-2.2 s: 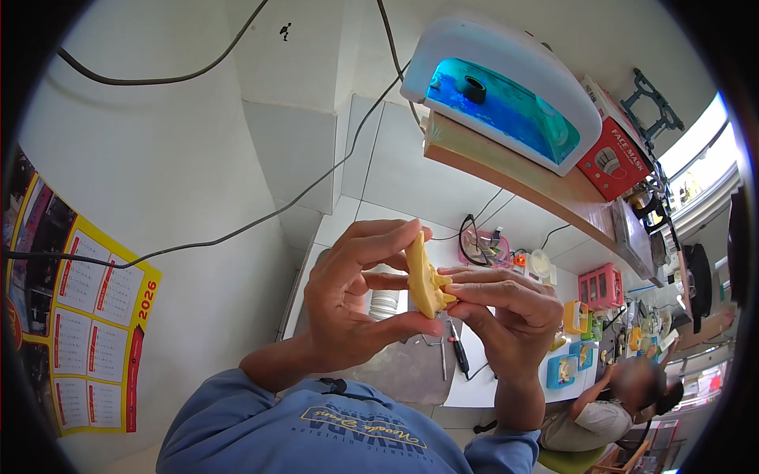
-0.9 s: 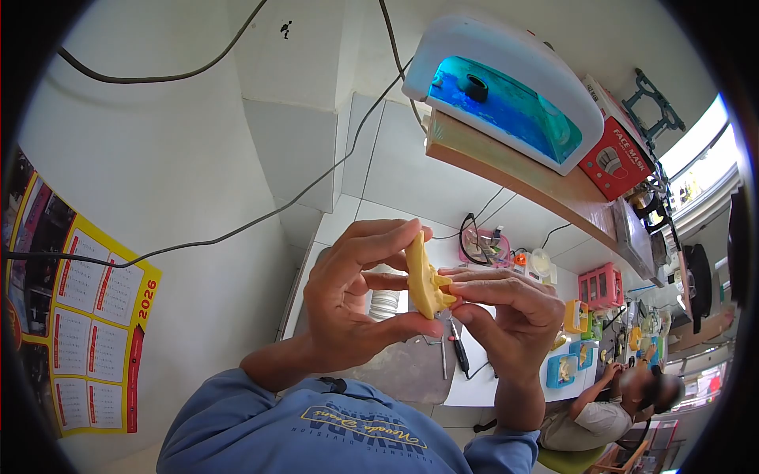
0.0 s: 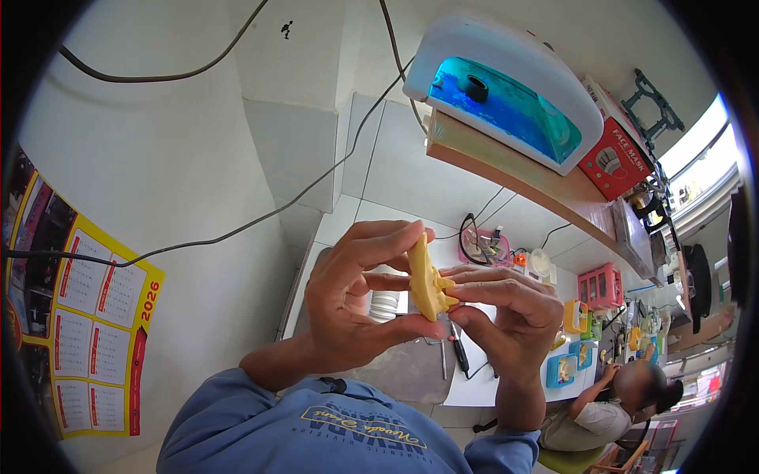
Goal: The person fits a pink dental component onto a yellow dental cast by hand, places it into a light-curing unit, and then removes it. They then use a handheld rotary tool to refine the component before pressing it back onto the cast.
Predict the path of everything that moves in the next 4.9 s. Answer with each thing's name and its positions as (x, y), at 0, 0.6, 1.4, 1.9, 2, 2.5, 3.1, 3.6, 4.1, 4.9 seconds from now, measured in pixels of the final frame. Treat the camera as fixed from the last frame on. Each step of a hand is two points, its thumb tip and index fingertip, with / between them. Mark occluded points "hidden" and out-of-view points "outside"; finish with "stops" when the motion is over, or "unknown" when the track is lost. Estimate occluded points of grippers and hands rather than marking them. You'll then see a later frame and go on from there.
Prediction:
yellow dental cast: (428, 282) (429, 282) (430, 281) (429, 280) (429, 280) (401, 278) (358, 273) (371, 284) stops
small pink dental component: (454, 307) (453, 307) (456, 305) (455, 305) (455, 305) (490, 288) (455, 90) (462, 100) hidden hidden
left hand: (441, 340)/(418, 227) (444, 342)/(423, 228) (444, 337)/(422, 228) (443, 338)/(421, 228) (444, 338)/(422, 227) (420, 333)/(390, 227) (375, 305)/(349, 237) (382, 316)/(364, 253) (378, 315)/(358, 255) (382, 318)/(367, 261)
right hand: (444, 317)/(451, 289) (442, 321)/(450, 288) (448, 311)/(454, 290) (449, 311)/(454, 290) (449, 311)/(454, 290) (483, 295)/(488, 271) (469, 98)/(476, 96) (475, 107)/(481, 109) (470, 103)/(479, 110) (448, 93)/(460, 97)

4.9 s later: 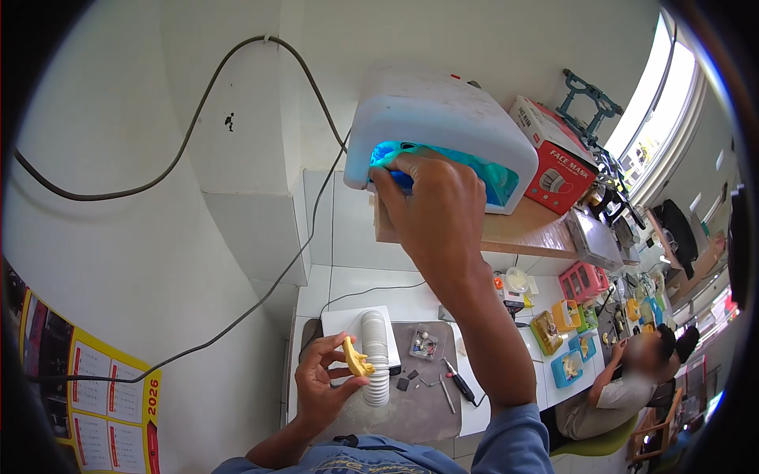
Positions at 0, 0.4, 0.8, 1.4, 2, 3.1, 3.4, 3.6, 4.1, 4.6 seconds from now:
yellow dental cast: (355, 359) (354, 361) (357, 361) (360, 360) (360, 361) (360, 374) (366, 396) (388, 428) (411, 409) (413, 402)
small pink dental component: hidden (375, 173) (375, 173) (375, 178) (372, 180) (471, 310) hidden hidden hidden hidden
left hand: (372, 381)/(345, 334) (369, 381)/(344, 337) (373, 383)/(345, 337) (374, 382)/(349, 336) (376, 381)/(351, 337) (361, 385)/(350, 349) (368, 403)/(361, 375) (388, 432)/(388, 410) (413, 413)/(412, 404) (430, 405)/(426, 397)
right hand: (382, 173)/(395, 172) (406, 185)/(405, 176) (404, 197)/(388, 180) (399, 199)/(387, 183) (393, 207)/(385, 185) (474, 311)/(478, 301) (497, 389)/(493, 376) (478, 409)/(475, 402) (456, 373)/(455, 371) (454, 397)/(453, 392)

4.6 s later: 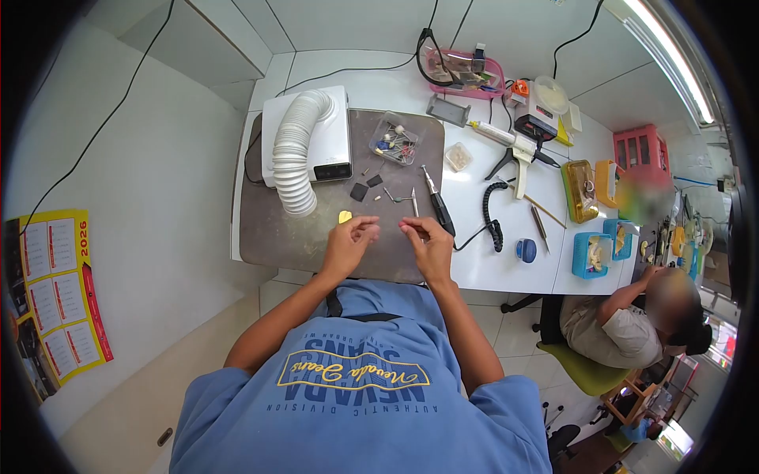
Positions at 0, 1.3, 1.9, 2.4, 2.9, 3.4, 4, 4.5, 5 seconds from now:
yellow dental cast: (345, 218) (345, 218) (345, 218) (345, 218) (357, 223) (385, 214) (397, 231) (405, 232) (407, 225)
small pink dental component: hidden hidden hidden hidden hidden (455, 233) (463, 243) (470, 248) (483, 236)
left hand: (372, 229)/(372, 217) (411, 220)/(412, 218) (417, 185)/(423, 173) (357, 202)/(360, 191) (355, 235)/(343, 206) (390, 236)/(378, 181) (409, 258)/(397, 184) (420, 265)/(403, 184) (421, 264)/(401, 176)
right hand: (407, 226)/(407, 219) (443, 221)/(442, 217) (467, 227)/(468, 226) (471, 230)/(467, 233) (449, 228)/(447, 223) (460, 225)/(454, 223) (463, 231)/(462, 220) (473, 243)/(469, 233) (473, 242)/(471, 212)

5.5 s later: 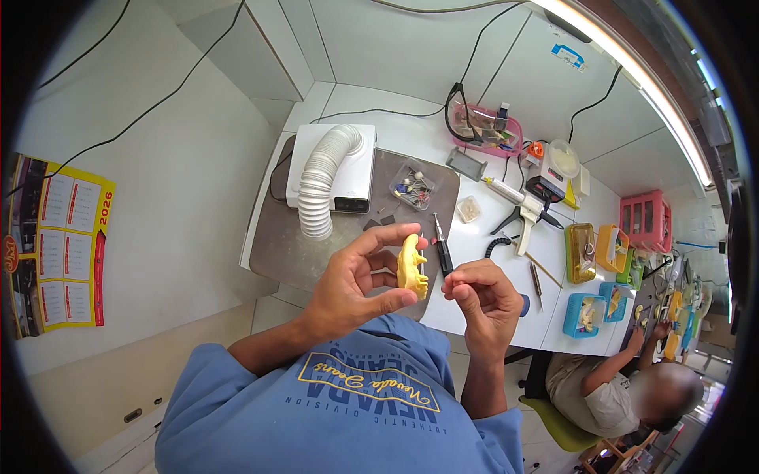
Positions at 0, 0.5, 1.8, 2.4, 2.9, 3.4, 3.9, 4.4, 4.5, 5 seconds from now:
yellow dental cast: (412, 265) (410, 271) (415, 283) (412, 283) (412, 284) (412, 285) (411, 282) (409, 280) (408, 281) (412, 286)
small pink dental component: (454, 284) (447, 288) (439, 295) (448, 296) (456, 291) (453, 293) (438, 298) (436, 303) (434, 304) (437, 311)
left hand: (416, 301)/(414, 228) (415, 302)/(415, 231) (421, 307)/(428, 241) (418, 309)/(425, 242) unknown
right hand: (452, 290)/(454, 276) (444, 287)/(443, 281) (439, 299)/(451, 282) (447, 296)/(453, 285) (448, 291)/(447, 289) (445, 296)/(451, 276) (432, 303)/(446, 293) (430, 307)/(444, 298) stops

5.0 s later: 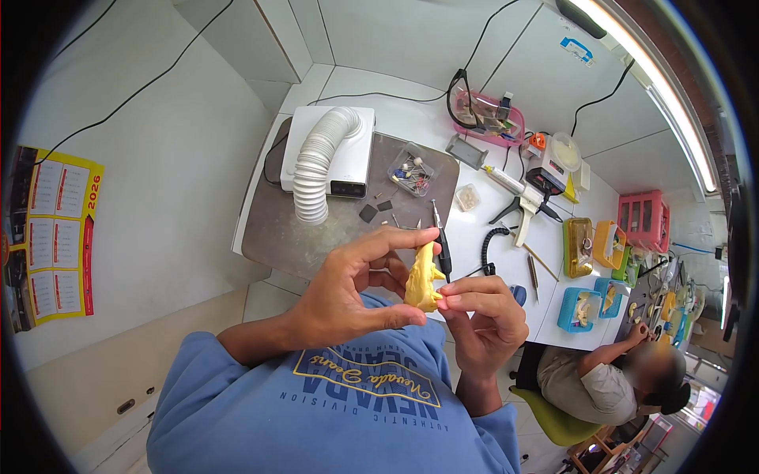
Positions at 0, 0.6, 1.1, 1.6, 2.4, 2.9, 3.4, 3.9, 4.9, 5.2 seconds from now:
yellow dental cast: (423, 278) (424, 291) (421, 291) (399, 270) (406, 276) (412, 274) (418, 281) stops
small pink dental component: (442, 303) (441, 318) (444, 305) (463, 284) (463, 293) (446, 283) (443, 286) (435, 298) (429, 309) (435, 305)
left hand: (424, 327)/(432, 231) (420, 346)/(438, 239) (423, 323)/(428, 252) (403, 272)/(417, 232) (407, 283)/(425, 245) (417, 286)/(426, 236) (418, 299)/(428, 243) (419, 309)/(427, 246) (416, 325)/(429, 244) (416, 328)/(429, 247)
right hand: (435, 305)/(449, 293) (435, 316)/(448, 307) (439, 307)/(457, 292) (464, 289)/(457, 271) (457, 291)/(448, 289) (447, 287)/(444, 267) (443, 292)/(454, 281) (437, 301)/(446, 293) (423, 306)/(437, 301) (428, 304)/(446, 296)

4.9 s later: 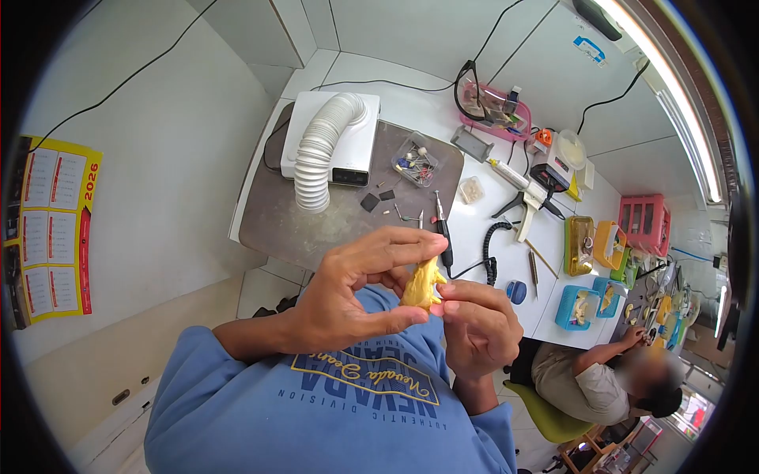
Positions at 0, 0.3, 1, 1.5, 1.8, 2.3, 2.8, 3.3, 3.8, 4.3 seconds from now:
yellow dental cast: (423, 284) (425, 285) (428, 294) (430, 292) (430, 296) (430, 290) (436, 282) (433, 294) (414, 304) (419, 303)
left hand: (423, 325)/(439, 241) (424, 328)/(438, 244) (423, 344)/(445, 254) (430, 320)/(442, 252) (431, 308)/(443, 257) (433, 320)/(441, 253) (432, 310)/(450, 244) (433, 293)/(449, 260) (431, 286)/(432, 271) (424, 286)/(440, 271)
right hand: (429, 303)/(446, 300) (435, 302)/(454, 295) (437, 307)/(455, 304) (440, 312)/(456, 295) (448, 303)/(460, 290) (445, 300)/(452, 293) (440, 302)/(454, 291) (436, 300)/(455, 284) (428, 315)/(437, 283) (434, 300)/(441, 286)

